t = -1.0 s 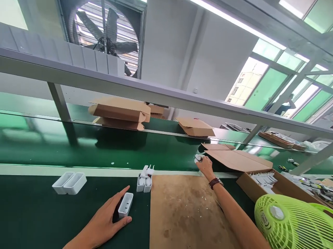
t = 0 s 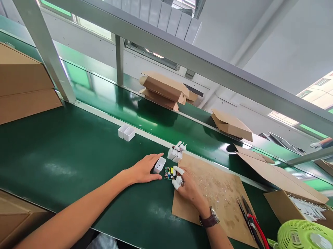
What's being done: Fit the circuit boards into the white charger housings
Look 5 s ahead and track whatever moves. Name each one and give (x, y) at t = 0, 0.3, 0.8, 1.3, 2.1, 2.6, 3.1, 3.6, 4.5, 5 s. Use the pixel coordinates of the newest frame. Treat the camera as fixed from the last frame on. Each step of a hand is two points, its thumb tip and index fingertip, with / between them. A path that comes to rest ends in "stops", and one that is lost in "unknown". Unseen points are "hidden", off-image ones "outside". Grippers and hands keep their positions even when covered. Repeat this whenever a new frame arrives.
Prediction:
white charger housing: (159, 165) (160, 166) (165, 171) (165, 172) (165, 175) (164, 169) (167, 173) (166, 176) (167, 172) (170, 174)
circuit board with white plug: (170, 174) (175, 170) (177, 173) (177, 173) (171, 177) (167, 165) (169, 167) (169, 172) (171, 169) (175, 171)
left hand: (160, 177)/(164, 154) (160, 177)/(165, 155) (164, 175)/(172, 161) (164, 177)/(173, 162) (163, 178)/(171, 163) (165, 167)/(165, 153) (168, 177)/(164, 149) (168, 174)/(171, 164) (169, 179)/(168, 158) (173, 185)/(174, 162)
right hand: (176, 181)/(172, 167) (179, 179)/(181, 166) (179, 183)/(182, 169) (179, 184)/(181, 168) (165, 186)/(169, 179) (167, 177)/(167, 166) (170, 181)/(165, 171) (171, 180)/(166, 170) (170, 177)/(168, 168) (177, 171)/(165, 169)

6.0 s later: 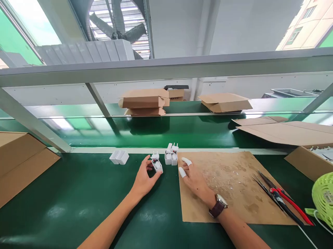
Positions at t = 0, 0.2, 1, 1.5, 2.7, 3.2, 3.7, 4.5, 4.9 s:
white charger housing: (158, 166) (158, 157) (162, 156) (162, 159) stops
white charger housing: (122, 157) (122, 157) (122, 157) (124, 158) (156, 178) (157, 179) (159, 179) stops
circuit board with white plug: (156, 161) (158, 153) (162, 152) stops
circuit board with white plug: hidden hidden hidden hidden hidden (252, 141) (238, 137) (178, 179) (170, 179)
left hand: (159, 170)/(150, 156) (160, 161)/(152, 149) (169, 161)/(163, 144) (129, 159)/(126, 153) (158, 183)/(156, 162) (156, 184)/(155, 164) (157, 185)/(156, 162) (162, 189)/(160, 165) (163, 189)/(160, 164)
right hand: (181, 168)/(179, 159) (181, 171)/(175, 163) (179, 175)/(173, 165) (179, 175)/(174, 174) (177, 178)/(176, 175) (227, 143)/(229, 139) (232, 136)/(235, 134) (186, 183)/(182, 166) (180, 184)/(174, 169)

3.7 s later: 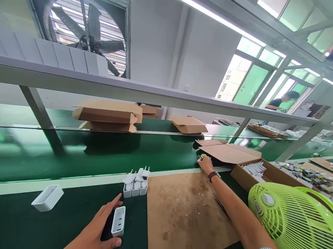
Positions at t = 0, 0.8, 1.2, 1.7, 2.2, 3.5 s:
circuit board with white plug: (201, 158) (149, 216) (140, 217) (138, 216) (152, 200) (176, 177)
left hand: (114, 233)/(118, 196) (121, 238)/(123, 199) (123, 239)/(124, 198) (124, 242)/(123, 197) (122, 234)/(124, 197) unknown
right hand: (197, 157)/(198, 154) (155, 221)/(151, 197) (148, 224)/(141, 203) (149, 222)/(141, 205) (157, 202)/(148, 200) (174, 182)/(179, 177)

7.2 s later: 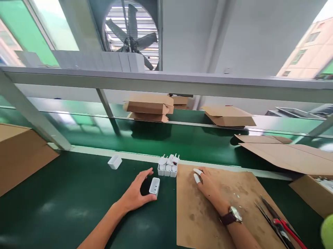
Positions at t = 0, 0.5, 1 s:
white charger housing: (115, 162) (119, 164) (137, 177)
left hand: (153, 189)/(150, 168) (119, 165)/(115, 156) (140, 179)/(139, 169)

